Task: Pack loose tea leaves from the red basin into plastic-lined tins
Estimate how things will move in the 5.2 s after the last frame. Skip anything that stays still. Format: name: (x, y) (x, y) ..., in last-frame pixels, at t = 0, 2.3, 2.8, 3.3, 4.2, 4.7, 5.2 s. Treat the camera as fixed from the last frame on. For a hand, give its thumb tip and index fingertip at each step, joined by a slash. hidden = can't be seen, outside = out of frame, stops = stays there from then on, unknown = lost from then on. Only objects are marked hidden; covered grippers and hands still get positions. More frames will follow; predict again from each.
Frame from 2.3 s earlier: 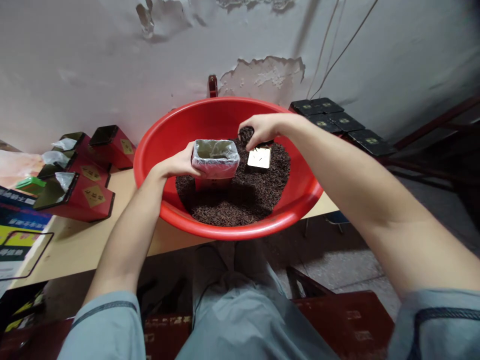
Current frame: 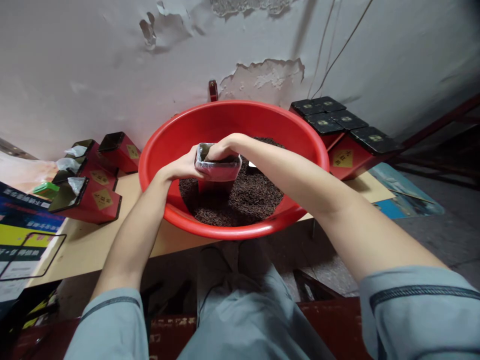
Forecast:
handful of tea leaves: hidden hidden hidden (242, 181) (208, 150) (211, 155) hidden

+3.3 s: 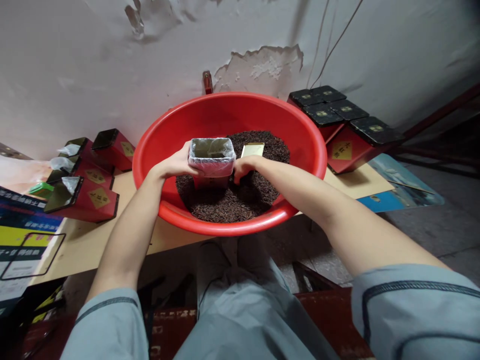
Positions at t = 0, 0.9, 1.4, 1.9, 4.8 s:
handful of tea leaves: (239, 176) (203, 145) (205, 150) hidden hidden
right hand: (238, 186)/(232, 181) (210, 156)/(199, 148) (207, 154)/(198, 157) (201, 149)/(207, 151) (247, 213)/(231, 197)

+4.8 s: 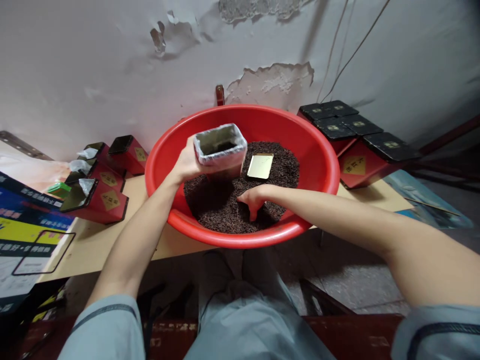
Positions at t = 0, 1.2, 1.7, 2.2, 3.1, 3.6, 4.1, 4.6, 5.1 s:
plastic-lined red tin: hidden (227, 167) (229, 169) (228, 170) (234, 169) (233, 169) (232, 168) (233, 168) (244, 168)
handful of tea leaves: hidden (245, 204) (274, 148) (221, 133) hidden hidden hidden hidden hidden
handful of tea leaves: hidden hidden hidden hidden hidden hidden hidden (255, 192) (283, 151)
right hand: (254, 224)/(239, 205) (255, 214)/(238, 201) (270, 164)/(265, 156) (219, 152)/(217, 137) unknown

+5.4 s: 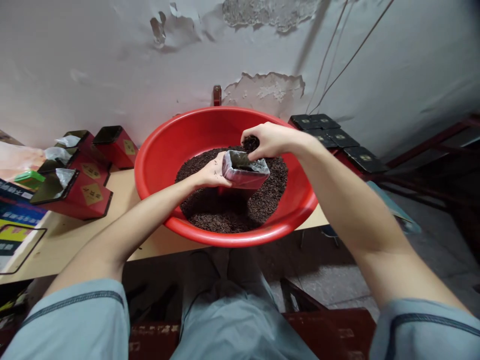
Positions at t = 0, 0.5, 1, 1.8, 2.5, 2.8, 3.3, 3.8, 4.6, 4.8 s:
plastic-lined red tin: (245, 173) (241, 171) (225, 168) (219, 174) (221, 169) (220, 169) (219, 169) (219, 169) (221, 174) (221, 174)
handful of tea leaves: (251, 143) (245, 144) (219, 148) hidden hidden hidden hidden hidden hidden hidden
handful of tea leaves: hidden hidden hidden hidden hidden hidden hidden (263, 166) (215, 145) (216, 152)
left hand: (234, 187)/(233, 154) (231, 184)/(229, 152) (215, 182)/(208, 147) (210, 190)/(207, 155) stops
right hand: (250, 160)/(242, 150) (239, 155)/(234, 146) (220, 158)/(210, 150) (222, 173)/(210, 175) (254, 147)/(249, 139) (268, 175)/(270, 161) unknown

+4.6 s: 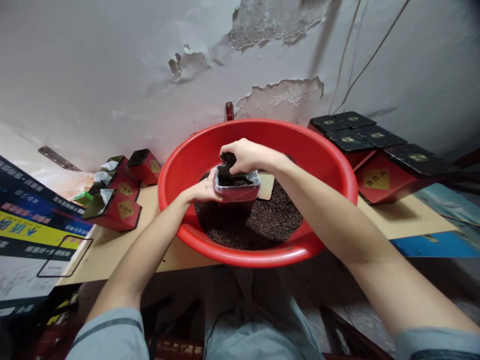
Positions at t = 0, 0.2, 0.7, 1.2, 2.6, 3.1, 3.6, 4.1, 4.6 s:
handful of tea leaves: (228, 159) (231, 165) (233, 170) hidden hidden hidden hidden hidden hidden
handful of tea leaves: hidden hidden hidden hidden hidden (277, 181) (274, 158) (227, 161) (227, 166)
right hand: (235, 170)/(223, 162) (234, 173)/(222, 166) (232, 176)/(222, 175) (233, 176)/(225, 177) unknown

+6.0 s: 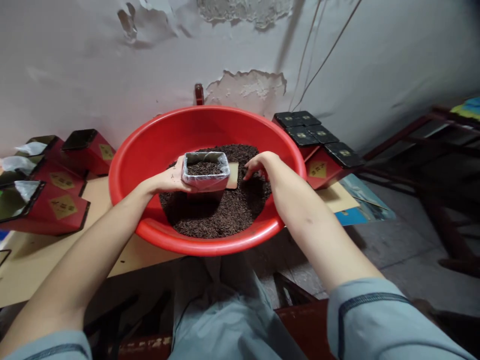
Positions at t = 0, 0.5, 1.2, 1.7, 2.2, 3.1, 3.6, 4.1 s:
handful of tea leaves: hidden hidden (246, 169) (202, 144) (203, 159) hidden hidden hidden
handful of tea leaves: hidden hidden hidden hidden hidden hidden (244, 195) (247, 172)

